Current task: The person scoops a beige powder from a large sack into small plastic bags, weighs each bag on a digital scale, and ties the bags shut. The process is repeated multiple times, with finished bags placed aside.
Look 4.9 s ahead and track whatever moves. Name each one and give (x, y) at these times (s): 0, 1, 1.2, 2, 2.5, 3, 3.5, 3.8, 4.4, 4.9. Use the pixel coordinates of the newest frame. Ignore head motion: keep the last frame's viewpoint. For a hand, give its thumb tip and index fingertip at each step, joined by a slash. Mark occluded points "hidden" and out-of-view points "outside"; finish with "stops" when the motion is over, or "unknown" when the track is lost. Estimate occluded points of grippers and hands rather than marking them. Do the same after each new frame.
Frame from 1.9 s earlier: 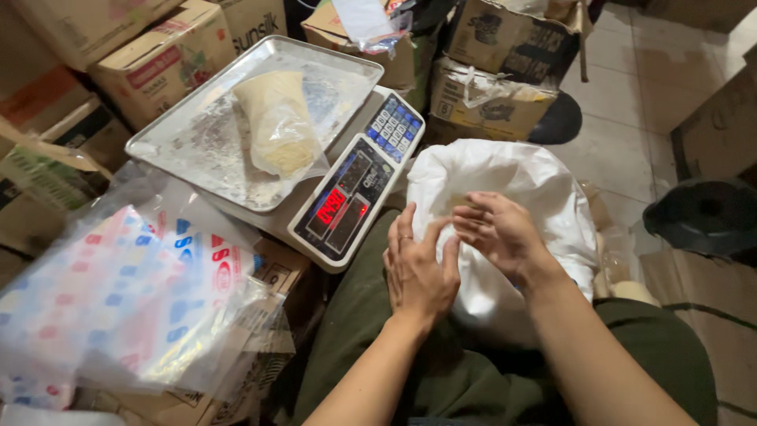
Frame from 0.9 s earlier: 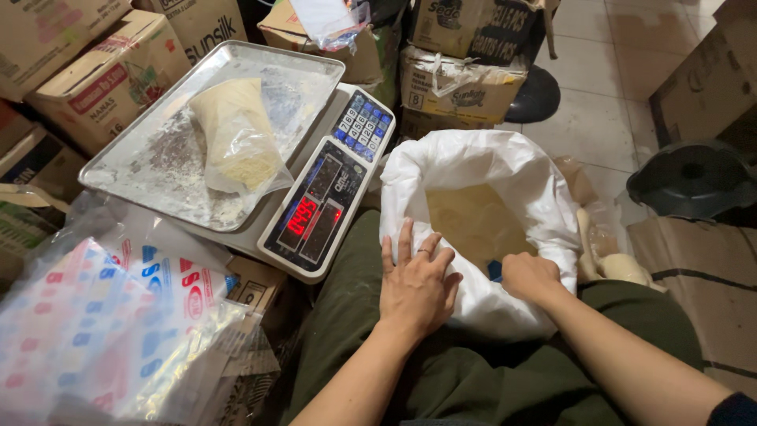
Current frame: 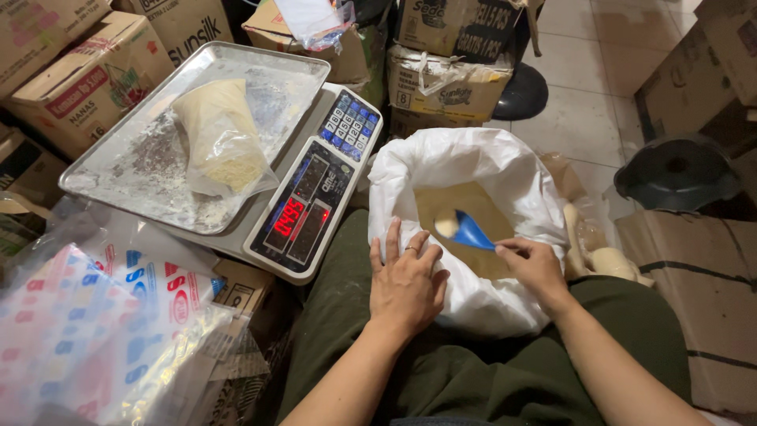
blue plastic spoon: (475, 235) (481, 232) (475, 226) (287, 189) (250, 181) (266, 179) (347, 160) (435, 170) (482, 248) (490, 263)
left hand: (444, 277)/(437, 251) (444, 278)/(437, 253) (445, 280)/(438, 253) (398, 260)/(392, 239) (256, 245)/(241, 239) (243, 246)/(234, 243) (255, 246)/(245, 242) (260, 245)/(250, 241) (252, 243)/(244, 241) (247, 242)/(237, 239)
right hand: (501, 251)/(500, 246) (507, 247)/(510, 242) (503, 241)/(506, 237) (335, 181)/(336, 177) (289, 156)/(284, 151) (318, 164)/(314, 159) (412, 172)/(405, 163) (488, 180)/(484, 172) (509, 250)/(503, 246) (492, 267)/(493, 252)

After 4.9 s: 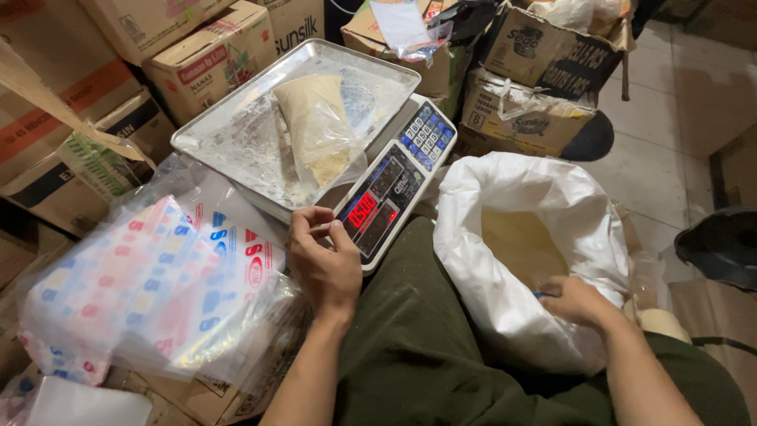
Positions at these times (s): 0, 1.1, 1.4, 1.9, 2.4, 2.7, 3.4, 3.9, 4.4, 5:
clear bag of beige powder: (317, 128) (306, 115) (301, 111) (290, 107) (276, 102) (270, 75) (271, 62) (288, 97) (307, 98) (305, 101)
left hand: (335, 222)/(326, 217) (276, 153)/(276, 164) (260, 147)/(263, 161) (230, 119)/(234, 135) (197, 43)/(212, 68) outside outside (301, 24)/outside (286, 7)/(305, 33) outside/(293, 23)
right hand: (540, 299)/(543, 285) (321, 150)/(322, 118) (282, 149)/(284, 120) (276, 121)/(261, 95) (239, 135)/(233, 91) (235, 16)/(243, 23) outside outside outside outside

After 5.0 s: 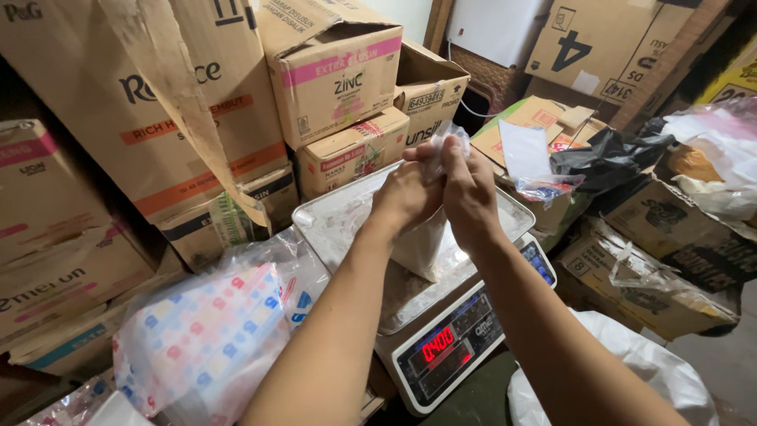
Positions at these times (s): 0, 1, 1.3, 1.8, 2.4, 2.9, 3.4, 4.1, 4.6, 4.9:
clear bag of beige powder: (421, 231) (410, 226) (417, 229) (420, 241) (420, 245) (448, 231) (472, 191) (407, 243) (399, 252) (397, 264)
left hand: (450, 163)/(438, 174) (429, 165)/(425, 174) (452, 172)/(449, 170) (447, 176)/(452, 199) (444, 199)/(439, 197) (469, 167)/(479, 170) (445, 148)/(440, 153) (425, 193)/(424, 184) (397, 197)/(398, 190) (390, 204)/(397, 201)
right hand: (453, 139)/(419, 154) (431, 176)/(420, 213) (471, 113)/(456, 139) (491, 100)/(485, 50) (470, 195)/(472, 201) (489, 178)/(460, 172) (429, 187)/(426, 179) (440, 176)/(424, 183) (412, 187)/(406, 192) (388, 207)/(393, 195)

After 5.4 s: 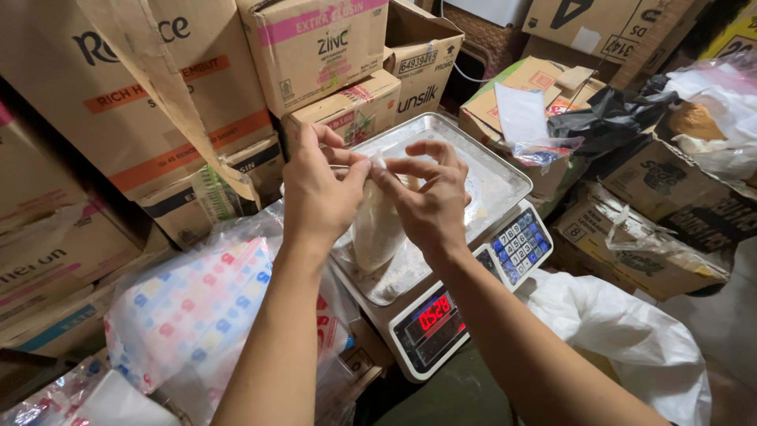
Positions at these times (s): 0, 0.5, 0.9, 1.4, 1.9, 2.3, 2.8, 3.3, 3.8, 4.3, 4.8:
clear bag of beige powder: (376, 225) (384, 228) (383, 222) (384, 219) (381, 228) (377, 228) (385, 223) (389, 225) (381, 208) (388, 211) (461, 224)
left hand: (365, 156)/(338, 141) (369, 157)/(348, 137) (379, 166)/(374, 158) (376, 146)/(370, 153) (377, 163)/(384, 150) (376, 169)/(385, 151) (386, 172)/(387, 167) (390, 177)/(397, 166) (394, 213)/(349, 159) (413, 236)/(368, 188) (482, 259)/(444, 202)
right hand: (373, 176)/(383, 168) (393, 166)/(381, 168) (394, 167)/(387, 159) (390, 181)/(396, 169) (387, 169)/(389, 167) (388, 152)/(393, 163) (396, 140)/(390, 172) (403, 140)/(399, 176) (409, 226)/(415, 161) (393, 252)/(399, 185) (471, 283)/(478, 218)

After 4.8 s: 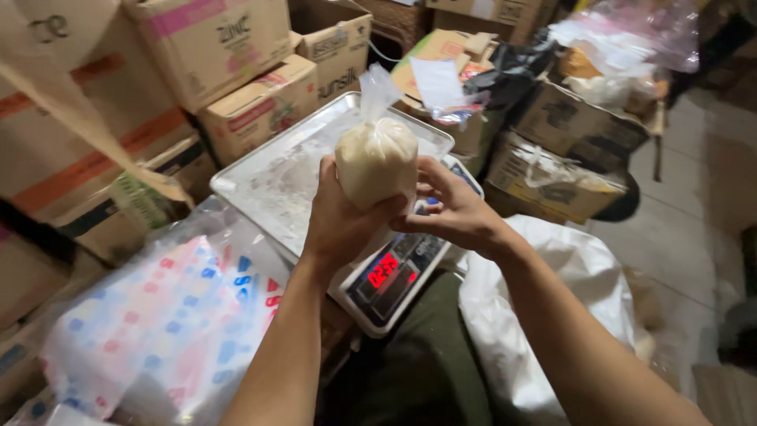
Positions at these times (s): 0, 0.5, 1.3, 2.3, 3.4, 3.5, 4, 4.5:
clear bag of beige powder: (377, 172) (590, 263) outside (697, 411) (717, 409) (717, 409) (717, 409) hidden
left hand: (401, 199)/(361, 157) (626, 254)/(583, 237) outside/(720, 411) outside outside/(707, 419) outside/(700, 410) (695, 405)/(675, 373) (466, 328)/(462, 296)
right hand: (398, 225)/(397, 168) (623, 317)/(596, 268) outside (676, 418)/(661, 411) (687, 417)/(674, 411) (690, 418)/(682, 411) (723, 420)/(720, 419) (688, 321)/(680, 306)

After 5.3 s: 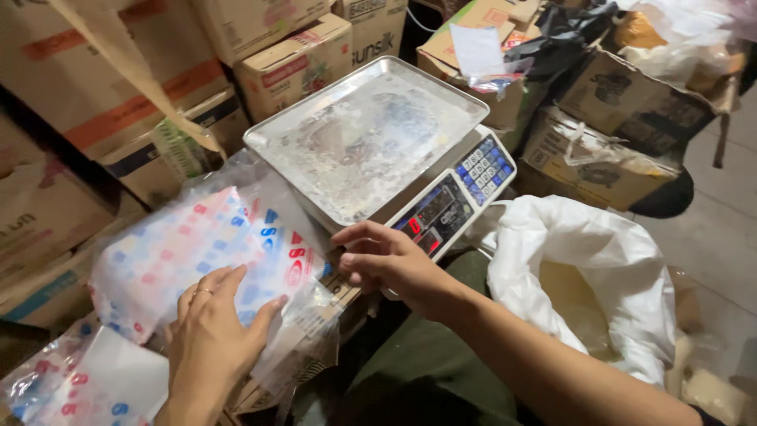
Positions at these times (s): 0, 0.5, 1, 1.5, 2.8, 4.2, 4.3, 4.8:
empty clear plastic bag: hidden (228, 290) (225, 290) (225, 285) (250, 261) (295, 226) (306, 223) (331, 215)
left hand: (277, 304)/(242, 270) (257, 310)/(239, 292) (216, 277)/(211, 282) (210, 248)/(208, 254) (219, 259)/(216, 256) (260, 227)/(245, 213) (266, 227)/(258, 221) (323, 228)/(303, 217)
right hand: (348, 260)/(338, 245) (277, 273)/(271, 259) (257, 260)/(255, 255) (226, 254)/(225, 249) (278, 218)/(269, 235) (319, 224)/(329, 190) (338, 216)/(346, 185) (369, 204)/(371, 184)

